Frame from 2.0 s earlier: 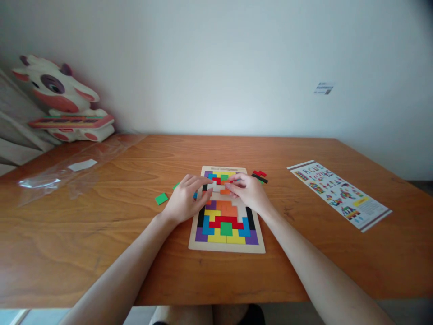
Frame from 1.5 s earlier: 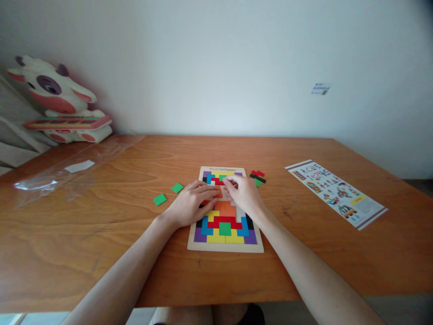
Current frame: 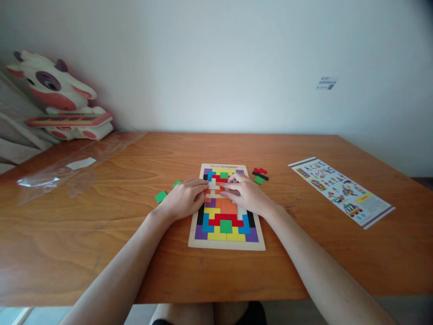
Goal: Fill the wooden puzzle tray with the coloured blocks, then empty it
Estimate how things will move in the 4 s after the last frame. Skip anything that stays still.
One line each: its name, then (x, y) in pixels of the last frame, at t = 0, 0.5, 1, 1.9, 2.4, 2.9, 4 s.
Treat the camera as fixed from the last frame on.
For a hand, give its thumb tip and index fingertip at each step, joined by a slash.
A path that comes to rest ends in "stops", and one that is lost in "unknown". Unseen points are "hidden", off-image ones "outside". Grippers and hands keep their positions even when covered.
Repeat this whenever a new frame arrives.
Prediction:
blue L-shaped block: (194, 191) (194, 191) (193, 191) (186, 186) stops
left hand: (203, 192)/(211, 190) (180, 178)/(184, 173) (189, 194)/(198, 186) (176, 191)/(189, 188) (181, 184)/(184, 179) (206, 199)/(213, 189) (197, 179)/(201, 174)
right hand: (222, 193)/(217, 188) (240, 169)/(236, 168) (265, 158)/(263, 157) (260, 167)/(261, 167) (257, 172)/(258, 172) (267, 164)/(267, 165) (267, 159)/(268, 161)

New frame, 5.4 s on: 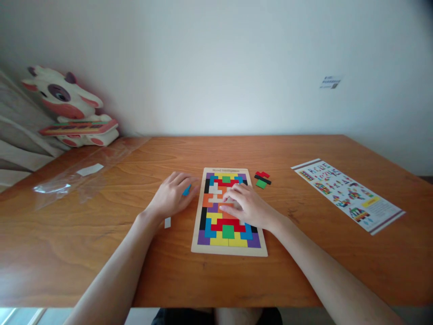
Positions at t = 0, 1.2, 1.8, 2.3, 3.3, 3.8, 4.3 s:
purple T-shaped block: (213, 207) (213, 207) (213, 207) (213, 207) (210, 198) (209, 196) (183, 180)
yellow T-shaped block: (214, 217) (214, 217) (214, 217) (214, 217) (214, 218) (214, 218) (231, 183)
left hand: (194, 189)/(199, 182) (209, 204)/(216, 195) (207, 203)/(217, 197) (207, 202)/(215, 197) (204, 202)/(202, 208) (201, 199)/(202, 203) (180, 179)/(172, 188)
right hand: (222, 208)/(226, 204) (211, 211)/(217, 207) (212, 210)/(216, 203) (213, 210)/(216, 207) (209, 226)/(216, 217) (208, 222)/(216, 218) (229, 186)/(228, 179)

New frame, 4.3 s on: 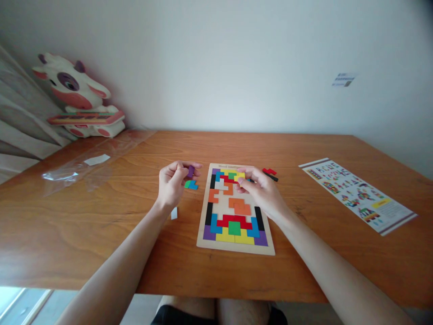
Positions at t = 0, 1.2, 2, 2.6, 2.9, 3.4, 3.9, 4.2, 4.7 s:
purple T-shaped block: (190, 172) hidden hidden hidden hidden hidden hidden hidden (176, 182)
yellow T-shaped block: (239, 177) (219, 193) (219, 194) stops
orange notched block: (236, 203) (236, 203) (236, 203) (236, 203) (236, 203) (236, 202) (226, 190) (186, 174) (176, 172)
orange L-shaped block: (244, 210) hidden hidden hidden hidden hidden hidden (238, 200) (238, 202)
left hand: (189, 170)/(180, 179) (215, 198)/(216, 195) (214, 193)/(214, 192) (216, 198)/(213, 202) (216, 198)/(213, 202) (216, 197)/(213, 203) (217, 191)/(217, 193) (181, 167)/(176, 174) (173, 170)/(176, 164)
right hand: (238, 179)/(235, 173) (225, 198)/(221, 202) (225, 199)/(220, 200) (233, 212)/(239, 197) (235, 213)/(239, 200) (237, 208)/(239, 200) (224, 200)/(227, 193) (237, 207)/(241, 198) (239, 210)/(238, 198)

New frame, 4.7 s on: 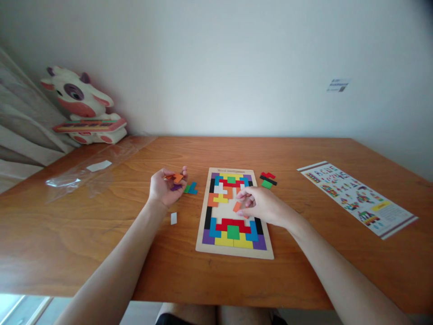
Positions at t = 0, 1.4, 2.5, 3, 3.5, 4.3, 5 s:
purple T-shaped block: (176, 187) hidden (202, 180) (197, 179) (199, 183) (197, 182) (226, 209)
orange notched block: (176, 178) hidden (195, 177) (197, 188) stops
orange L-shaped block: (237, 207) (272, 200) stops
left hand: (173, 175)/(176, 169) (180, 186)/(175, 171) (203, 184)/(197, 174) (200, 183)/(199, 180) (199, 183)/(196, 183) (197, 177)/(194, 183) (224, 204)/(231, 198)
right hand: (238, 215)/(237, 202) (264, 185)/(269, 184) (262, 189)/(267, 187) (261, 189)/(267, 187) (263, 196)/(270, 189) (272, 209)/(269, 195) (268, 206)/(268, 195)

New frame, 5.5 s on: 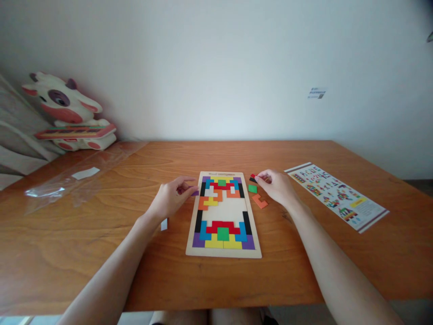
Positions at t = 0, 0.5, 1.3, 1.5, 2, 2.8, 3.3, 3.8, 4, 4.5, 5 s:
purple T-shaped block: (195, 193) (182, 205) stops
black straight bar block: (254, 181) (254, 181) (258, 180) (258, 181) (255, 185) (229, 195) (225, 199) stops
left hand: (197, 187)/(196, 185) (186, 198)/(186, 189) (187, 190)/(184, 185) (183, 190)/(180, 187) (190, 197)/(193, 193) (193, 199)/(195, 195) stops
right hand: (256, 178)/(258, 180) (259, 176)/(260, 178) (257, 183)/(258, 181) (259, 184)/(258, 183) (258, 188)/(257, 187) (230, 204)/(224, 199) (225, 209)/(219, 204) (225, 209)/(219, 197) (225, 208)/(218, 194) (248, 179)/(244, 179) (257, 207)/(260, 200)

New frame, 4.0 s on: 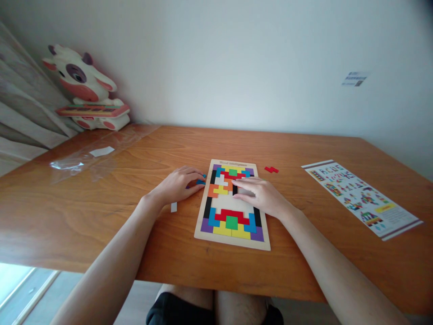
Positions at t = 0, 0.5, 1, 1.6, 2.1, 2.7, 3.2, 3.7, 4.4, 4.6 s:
orange L-shaped block: (271, 195) (271, 195) (268, 192) (273, 192) (235, 190) (233, 198) stops
left hand: (203, 185)/(205, 182) (203, 185)/(205, 182) (203, 185)/(206, 181) (203, 185)/(206, 182) (210, 187)/(216, 184) (224, 207)/(235, 204) (225, 206)/(235, 203) (225, 205)/(235, 201) (199, 177)/(205, 173) (196, 176)/(199, 171)
right hand: (235, 197)/(229, 183) (262, 170)/(257, 170) (269, 200)/(272, 193) (274, 200)/(271, 191) (237, 195)/(236, 195) (236, 199)/(238, 193) (237, 198)/(234, 189) (235, 198)/(233, 188) (271, 166)/(268, 168) (270, 169)/(268, 171)

